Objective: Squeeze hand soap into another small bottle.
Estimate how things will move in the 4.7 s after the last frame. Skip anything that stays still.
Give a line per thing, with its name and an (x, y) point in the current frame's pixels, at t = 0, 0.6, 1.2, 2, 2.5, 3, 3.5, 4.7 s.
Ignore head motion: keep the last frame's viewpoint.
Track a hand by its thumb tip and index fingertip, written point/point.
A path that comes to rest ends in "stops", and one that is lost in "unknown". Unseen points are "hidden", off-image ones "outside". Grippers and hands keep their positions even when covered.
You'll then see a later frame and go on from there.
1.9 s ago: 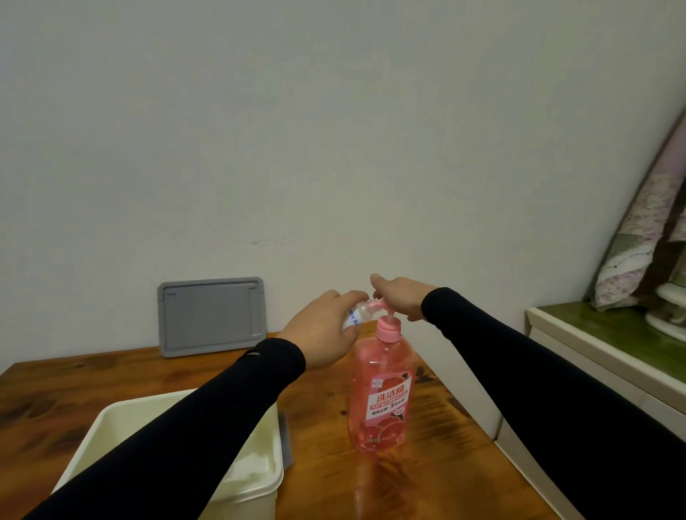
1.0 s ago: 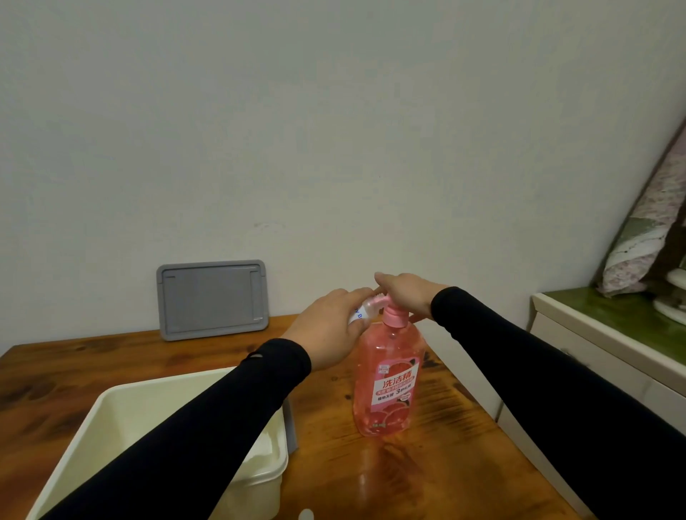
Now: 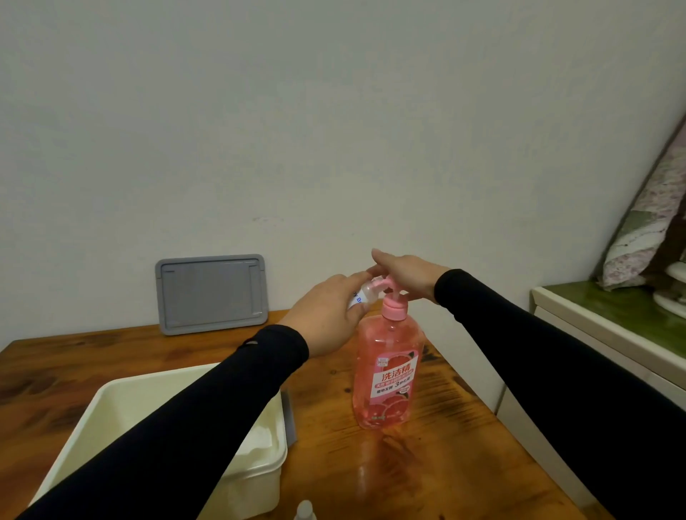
left hand: (371, 295)/(375, 259) (371, 297)/(374, 262) (372, 299)/(375, 264) (370, 304)/(374, 272) (370, 306)/(372, 276) (370, 303)/(374, 271) (373, 296)/(376, 262) (372, 302)/(374, 270)
right hand: (372, 251)/(363, 274) (371, 256)/(362, 278) (372, 259)/(363, 281) (372, 274)/(367, 291) (372, 275)/(366, 292) (370, 268)/(364, 288) (373, 256)/(363, 280) (373, 263)/(364, 285)

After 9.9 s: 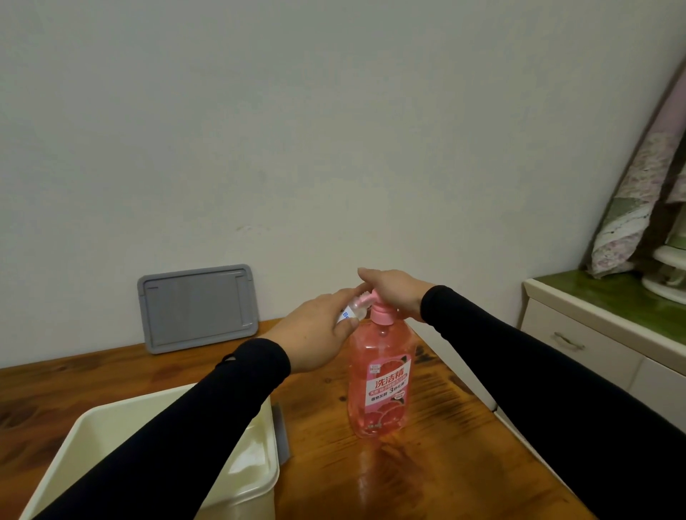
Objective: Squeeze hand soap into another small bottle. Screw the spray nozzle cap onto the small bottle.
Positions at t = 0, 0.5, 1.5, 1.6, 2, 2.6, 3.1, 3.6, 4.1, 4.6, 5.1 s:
small clear bottle with white label: (346, 314) (346, 311) (332, 331) (331, 334) (322, 334) (253, 396) (147, 501) outside outside outside outside
white spray nozzle cap with tube: hidden hidden hidden hidden hidden outside outside outside outside (205, 448) (296, 328)
left hand: (361, 312)/(365, 277) (360, 307)/(363, 274) (355, 317)/(348, 292) (352, 319)/(346, 297) (342, 319)/(333, 293) (275, 374)/(266, 335) (171, 476)/(164, 418) outside/(107, 465) outside/(109, 474) outside/(136, 454) outside/(191, 451)
right hand: (356, 269)/(353, 294) (359, 261)/(352, 288) (369, 237)/(358, 262) (369, 237)/(359, 259) (376, 242)/(367, 249) (374, 298)/(358, 278) outside/(214, 469) outside outside (182, 484)/(181, 430) (288, 333)/(294, 302)

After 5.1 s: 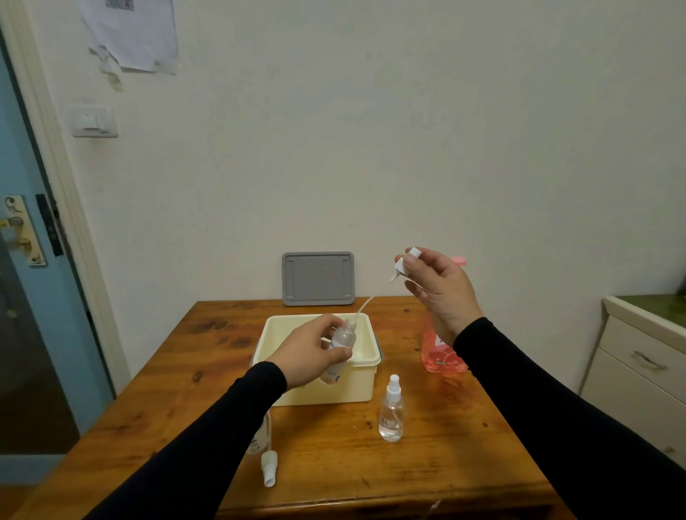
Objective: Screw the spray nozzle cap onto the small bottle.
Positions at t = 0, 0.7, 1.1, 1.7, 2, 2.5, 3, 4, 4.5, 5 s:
small clear bottle with white label: (339, 353) (362, 343) (364, 341) (374, 337) (371, 336) (380, 338) (374, 333) (374, 333) (376, 335) (382, 335)
white spray nozzle cap with tube: (407, 262) (385, 295) (382, 301) (390, 291) (390, 290) (399, 292) (391, 290) (389, 295) (394, 298) (397, 292)
left hand: (354, 347)/(347, 320) (380, 336)/(369, 313) (380, 328)/(375, 307) (389, 320)/(389, 302) (384, 313)/(391, 301) (396, 319)/(400, 304) (388, 313)/(385, 299) (389, 316)/(386, 305) (390, 316)/(393, 306) (396, 316)/(395, 315)
right hand: (407, 257)/(407, 249) (384, 295)/(381, 284) (383, 301)/(374, 291) (382, 293)/(376, 285) (389, 290)/(379, 282) (383, 291)/(381, 287) (394, 289)/(378, 288) (384, 297)/(387, 294) (392, 294)/(377, 289) (391, 291)/(383, 288)

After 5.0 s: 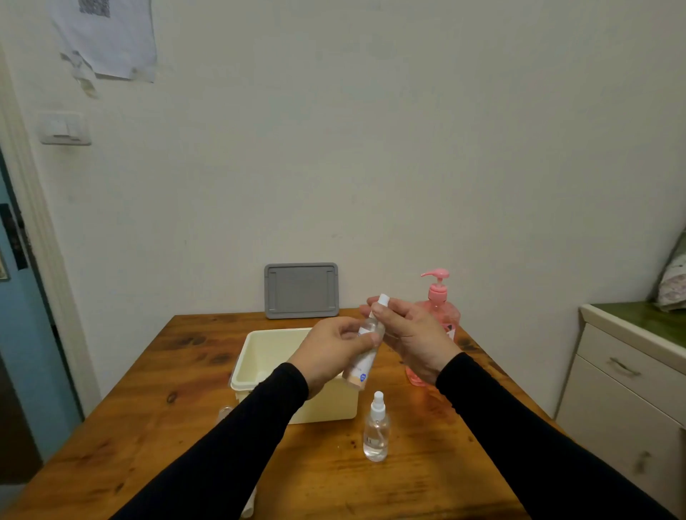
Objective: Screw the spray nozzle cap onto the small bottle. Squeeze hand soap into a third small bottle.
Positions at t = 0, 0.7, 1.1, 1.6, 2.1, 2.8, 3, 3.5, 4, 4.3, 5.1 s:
small clear bottle with white label: (364, 352) (373, 354) (366, 361) (337, 391) (332, 435) stops
white spray nozzle cap with tube: (379, 307) (381, 300) (374, 311) (344, 347) (333, 397) stops
small clear bottle with blue label: (224, 416) (224, 416) (224, 416) (224, 416) (224, 416) (224, 416) (224, 416) (224, 416) (221, 454) (223, 408) (377, 295)
left hand: (379, 331)/(378, 330) (381, 334)/(391, 338) (377, 343)/(381, 343) (352, 370)/(344, 359) (344, 422)/(337, 407) (327, 417)/(323, 386) (289, 378)/(285, 351) (249, 432)/(222, 398) (244, 446)/(234, 420) (244, 400)/(232, 374) (379, 309)/(372, 293)
right hand: (374, 306)/(365, 303) (378, 299)/(364, 300) (368, 311)/(357, 315) (366, 326)/(362, 312) (367, 379)/(371, 336) (361, 380)/(366, 337) (355, 375)/(360, 332) (338, 370)/(344, 329) (341, 370)/(346, 329) (351, 356)/(355, 319) (437, 252)/(437, 249)

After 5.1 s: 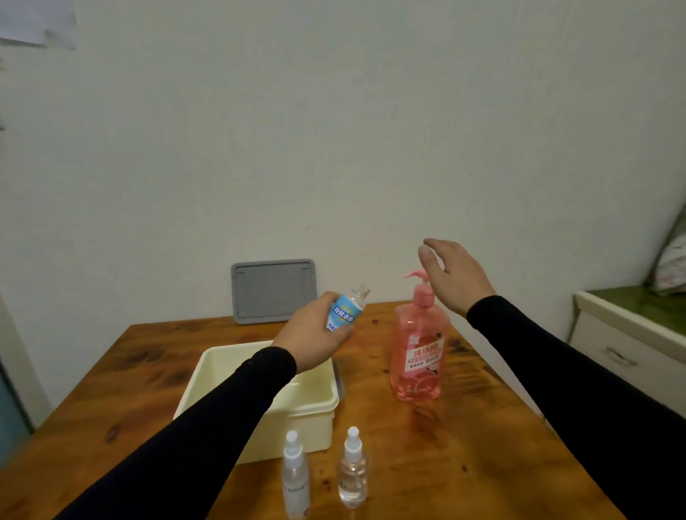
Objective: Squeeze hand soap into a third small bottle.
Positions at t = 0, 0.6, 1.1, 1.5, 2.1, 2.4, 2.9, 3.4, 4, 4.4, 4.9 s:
small clear bottle with blue label: (344, 314) (381, 293) (390, 283) (388, 292) (389, 293) (391, 284) (388, 290) (388, 294) (388, 294) (390, 285) (390, 283)
left hand: (354, 320)/(346, 300) (389, 302)/(382, 281) (399, 288)/(393, 265) (401, 296)/(396, 277) (402, 295)/(397, 277) (403, 286)/(398, 268) (401, 293)/(396, 272) (401, 298)/(395, 278) (400, 298)/(394, 277) (401, 288)/(397, 272) (402, 285)/(399, 271)
right hand: (422, 250)/(423, 244) (423, 236)/(417, 255) (411, 247)/(406, 268) (407, 263)/(403, 280) (407, 264)/(401, 281) (409, 252)/(403, 269) (407, 264)/(402, 278) (411, 266)/(406, 283) (410, 268)/(406, 286) (410, 254)/(404, 274) (410, 250)/(405, 270)

